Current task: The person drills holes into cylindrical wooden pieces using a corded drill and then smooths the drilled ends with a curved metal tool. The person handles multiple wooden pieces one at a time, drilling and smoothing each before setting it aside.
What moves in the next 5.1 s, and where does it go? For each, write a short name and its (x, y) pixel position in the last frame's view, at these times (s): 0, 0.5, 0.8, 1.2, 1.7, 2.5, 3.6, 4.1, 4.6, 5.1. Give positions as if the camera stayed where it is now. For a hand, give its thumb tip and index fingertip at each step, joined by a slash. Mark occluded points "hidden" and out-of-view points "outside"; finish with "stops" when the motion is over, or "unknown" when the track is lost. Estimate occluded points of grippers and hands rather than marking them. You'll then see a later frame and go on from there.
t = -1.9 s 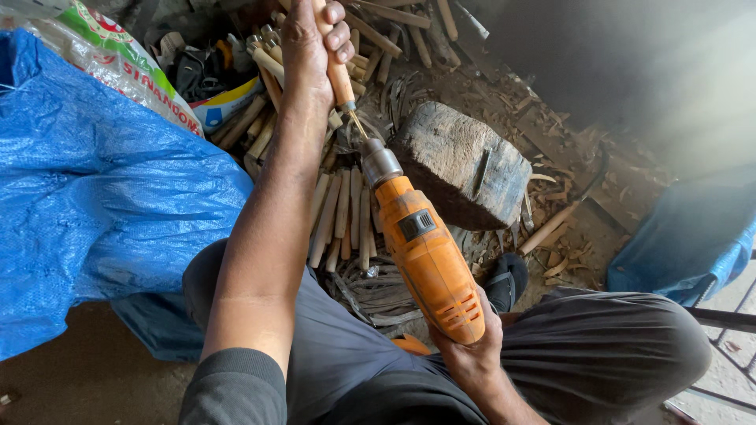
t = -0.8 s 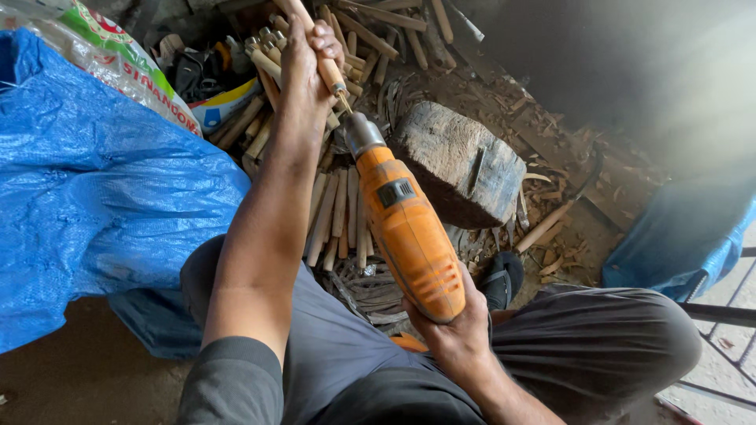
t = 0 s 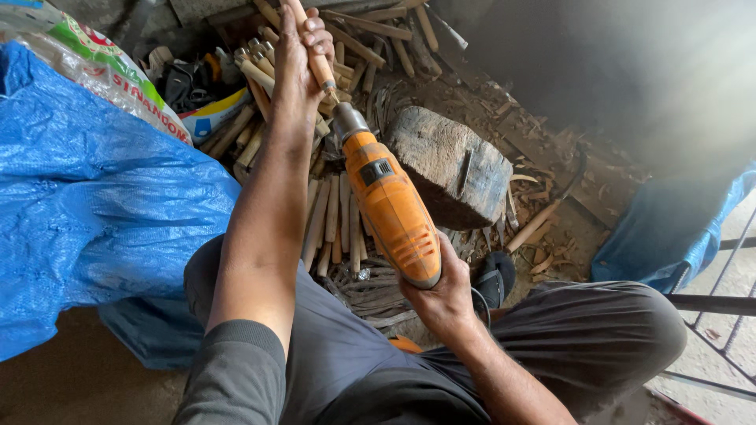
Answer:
orange corded drill: (385, 196) (389, 202) (395, 210) (392, 217) (384, 218) (387, 219) (390, 220) (391, 221) (391, 230) (391, 218)
wooden handle with metal ferrule: (311, 39) (320, 44) (325, 53) (326, 58) (321, 59) (321, 58) (323, 59) (326, 63) (319, 61) (324, 68)
left hand: outside outside outside/(319, 15) (305, 10)/(325, 27) (296, 18)/(322, 29) (291, 25)/(319, 32) (301, 17)/(315, 33) (306, 12)/(321, 27) (307, 14)/(315, 32) (309, 11)/(317, 35)
right hand: (397, 268)/(412, 229) (402, 277)/(414, 235) (406, 286)/(422, 242) (407, 295)/(424, 248) (395, 288)/(419, 243) (396, 291)/(419, 246) (399, 289)/(427, 246) (400, 293)/(427, 247) (399, 297)/(426, 253) (401, 286)/(425, 244)

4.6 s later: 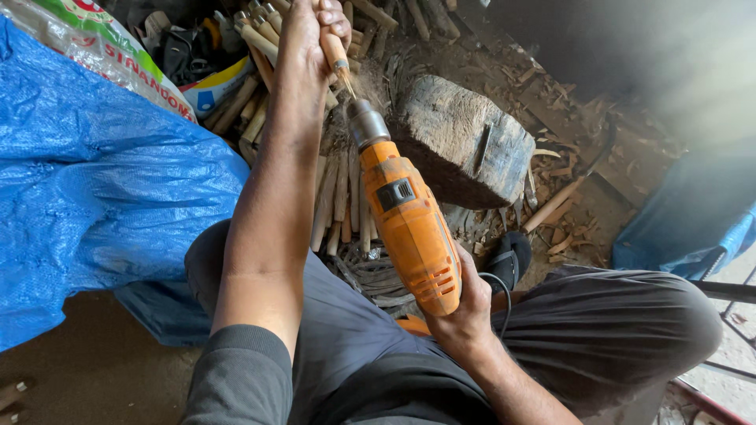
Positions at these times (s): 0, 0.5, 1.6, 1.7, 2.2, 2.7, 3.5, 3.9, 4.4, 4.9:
wooden handle with metal ferrule: (326, 22) (332, 30) (336, 36) (336, 36) (322, 34) (325, 38) (322, 34) (323, 34) (314, 32) (318, 26)
left hand: outside outside outside outside/(334, 2) outside outside/(325, 13) outside outside outside outside
right hand: (412, 280)/(442, 235) (414, 269)/(440, 225) (406, 272)/(435, 229) (406, 274)/(434, 229) (405, 285)/(431, 242) (408, 285)/(431, 240) (406, 289)/(429, 243) (408, 283)/(431, 237) (406, 289)/(426, 248) (403, 281)/(426, 241)

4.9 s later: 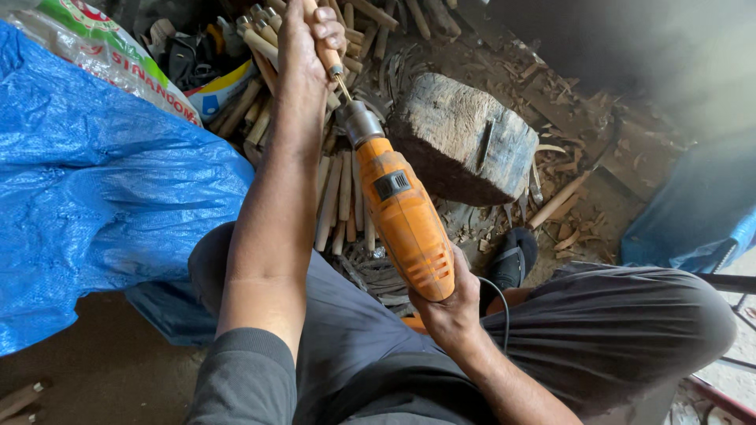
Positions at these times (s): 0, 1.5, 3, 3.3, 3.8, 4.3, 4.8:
orange corded drill: (400, 203) (409, 203) (408, 191) (401, 191) (396, 188) (402, 185) (400, 210)
wooden handle with metal ferrule: (319, 28) (324, 27) (337, 37) (332, 35) (335, 37) (343, 38) (325, 36)
left hand: outside outside/(328, 3) outside/(331, 2) outside/(329, 9) outside/(330, 9) outside/(340, 8) outside/(320, 3)
right hand: (408, 278)/(430, 238) (411, 277)/(430, 240) (421, 270)/(446, 226) (420, 268)/(445, 225) (417, 262)/(442, 223) (423, 268)/(449, 224) (414, 280)/(442, 240)

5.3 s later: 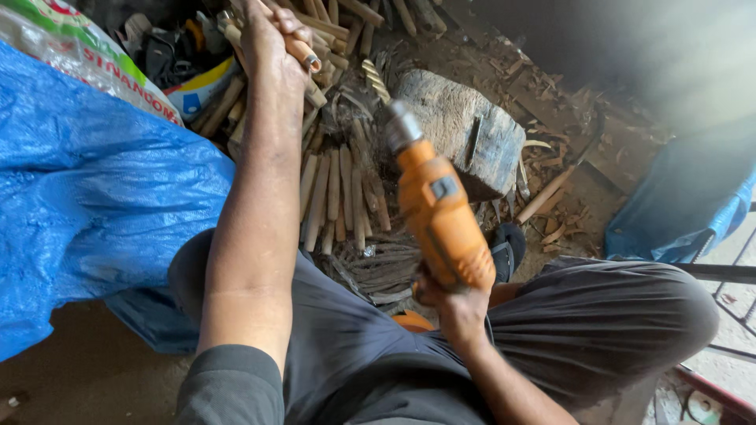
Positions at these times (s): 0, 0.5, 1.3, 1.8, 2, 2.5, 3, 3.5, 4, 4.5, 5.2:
orange corded drill: (437, 207) (453, 116) (449, 124) (453, 118) stops
wooden handle with metal ferrule: (285, 31) (317, 49) (324, 66) (325, 67) (322, 59) (321, 50) (324, 44) (345, 23) (364, 72) (398, 86) (426, 103)
curved metal sickle blade: hidden hidden hidden hidden hidden hidden hidden (548, 119) (620, 24) (679, 94) (726, 83)
left hand: outside/(272, 8) outside/(315, 13) (300, 8)/(319, 31) (298, 8)/(317, 26) outside/(319, 16) (293, 0)/(318, 15) (309, 6)/(328, 18) (376, 45)/(366, 31) (390, 87)/(375, 84) (396, 98)/(398, 64) (436, 112)/(430, 95)
right hand: (423, 280)/(432, 253) (433, 146)/(426, 134) (471, 171)/(435, 164) (413, 255)/(400, 231) (403, 252)/(391, 240) (428, 247)/(425, 242) (537, 234)/(534, 225) (616, 187)/(617, 168) (537, 112)/(535, 88) (539, 77)/(553, 58) (541, 63)/(550, 55)

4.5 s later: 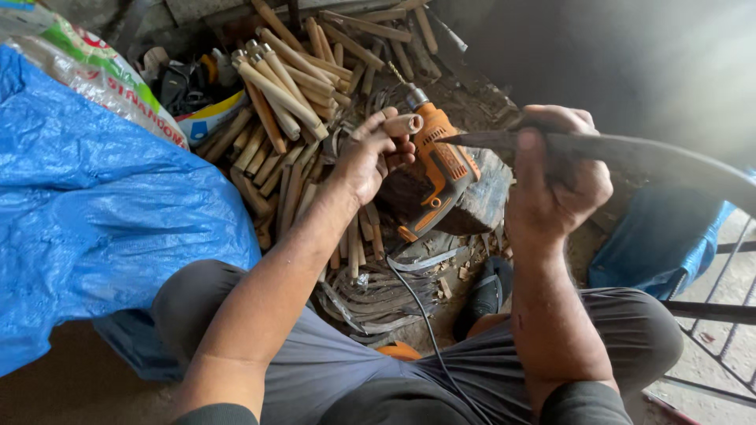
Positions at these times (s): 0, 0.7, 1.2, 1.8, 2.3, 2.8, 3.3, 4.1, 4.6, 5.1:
wooden handle with metal ferrule: (397, 128) (422, 144) (422, 140) (426, 137) (429, 149) (413, 169) (407, 172) (406, 209) (408, 160) (433, 130)
curved metal sickle blade: (638, 153) (674, 148) (611, 114) (602, 88) (499, 11) outside outside outside (590, 3) (630, 59)
left hand: (395, 138)/(398, 108) (431, 152)/(426, 136) (429, 151)/(417, 128) (436, 146)/(427, 123) (436, 143)/(445, 115) (432, 145)/(435, 115) (435, 144)/(435, 119) (459, 182)/(441, 187) (443, 145)/(433, 157) (466, 119)/(456, 126)
right hand: (523, 132)/(535, 118) (525, 120)/(532, 115) (483, 102)/(489, 103) (468, 73)/(472, 81) outside (488, 14)/(474, 9) (496, 1)/outside (535, 21)/(487, 77) (473, 58)/(472, 74) (492, 59)/(494, 73)

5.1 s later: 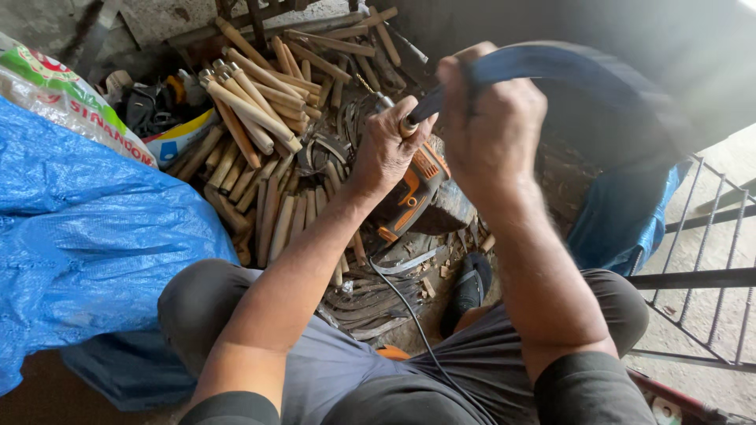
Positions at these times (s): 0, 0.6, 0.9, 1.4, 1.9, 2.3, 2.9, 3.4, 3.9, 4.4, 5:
wooden handle with metal ferrule: (399, 136) (404, 133) (399, 137) (386, 172) (380, 177) (371, 163) (368, 174) (364, 167) (389, 136) (369, 137) (410, 142)
curved metal sickle blade: (561, 61) (582, 112) (554, 109) outside outside outside outside outside outside outside (550, 11)
left hand: (428, 124)/(420, 131) (424, 121)/(409, 133) (421, 121)/(403, 129) (414, 136)/(416, 129) (394, 121)/(407, 118) (376, 113)/(376, 86) (381, 122)/(372, 98) (386, 125)/(375, 100) (400, 141)/(401, 113) (385, 117)/(376, 135) (437, 135)/(419, 133)
right hand: (444, 66)/(447, 79) (434, 61)/(434, 74) (429, 84)/(434, 97) outside/(432, 24) (472, 32)/(432, 38) (357, 189)/(365, 171) (382, 174)/(380, 162) (354, 195)/(352, 176) (502, 2)/(457, 7) (472, 24)/(423, 65) outside/(518, 40)

